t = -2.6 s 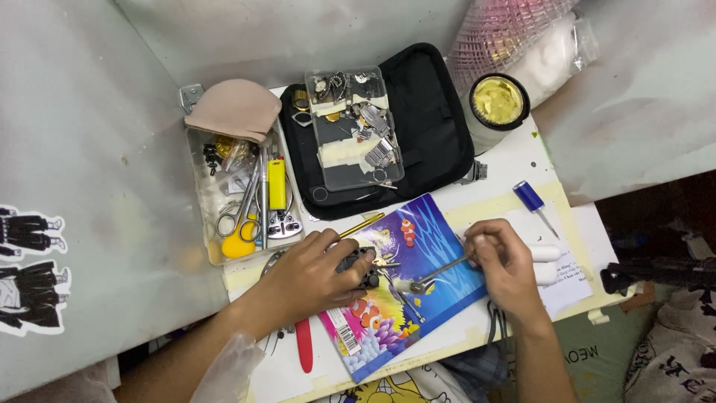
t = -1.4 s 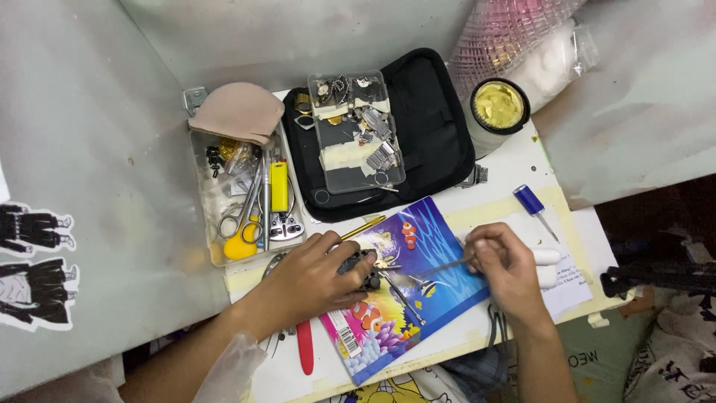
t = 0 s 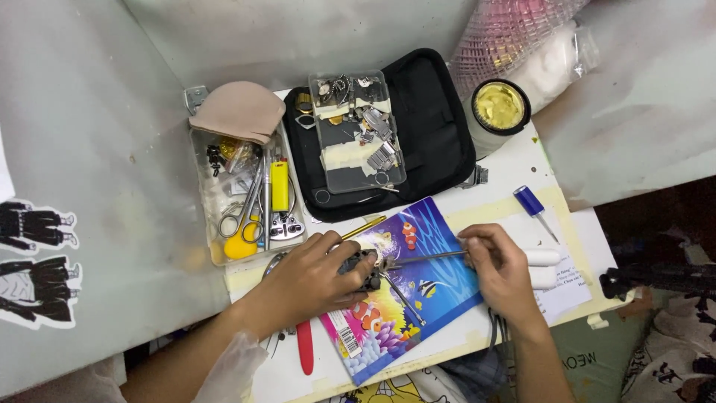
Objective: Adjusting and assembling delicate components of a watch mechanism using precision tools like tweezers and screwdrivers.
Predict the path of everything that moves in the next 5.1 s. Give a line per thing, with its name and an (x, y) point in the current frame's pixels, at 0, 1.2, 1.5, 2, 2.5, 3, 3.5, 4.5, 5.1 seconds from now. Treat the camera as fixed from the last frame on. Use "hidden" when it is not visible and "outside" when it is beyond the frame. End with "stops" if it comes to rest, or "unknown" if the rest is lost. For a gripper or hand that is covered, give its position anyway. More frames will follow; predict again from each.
thin metal brush with white bristles: (427, 257) (439, 262) (427, 263) (426, 265) (431, 263) (432, 267) (449, 271) (439, 267) (431, 267)

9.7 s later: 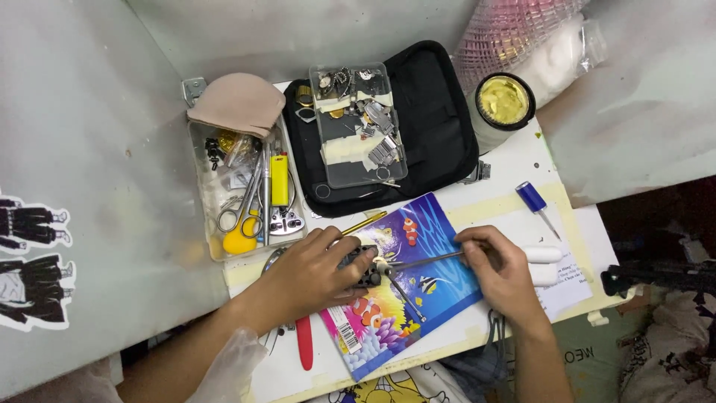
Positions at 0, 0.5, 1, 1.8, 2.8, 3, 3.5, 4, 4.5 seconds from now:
thin metal brush with white bristles: (426, 260) (430, 262) (431, 258) (433, 259) (431, 257) (429, 253) (429, 259) (436, 264) (439, 269)

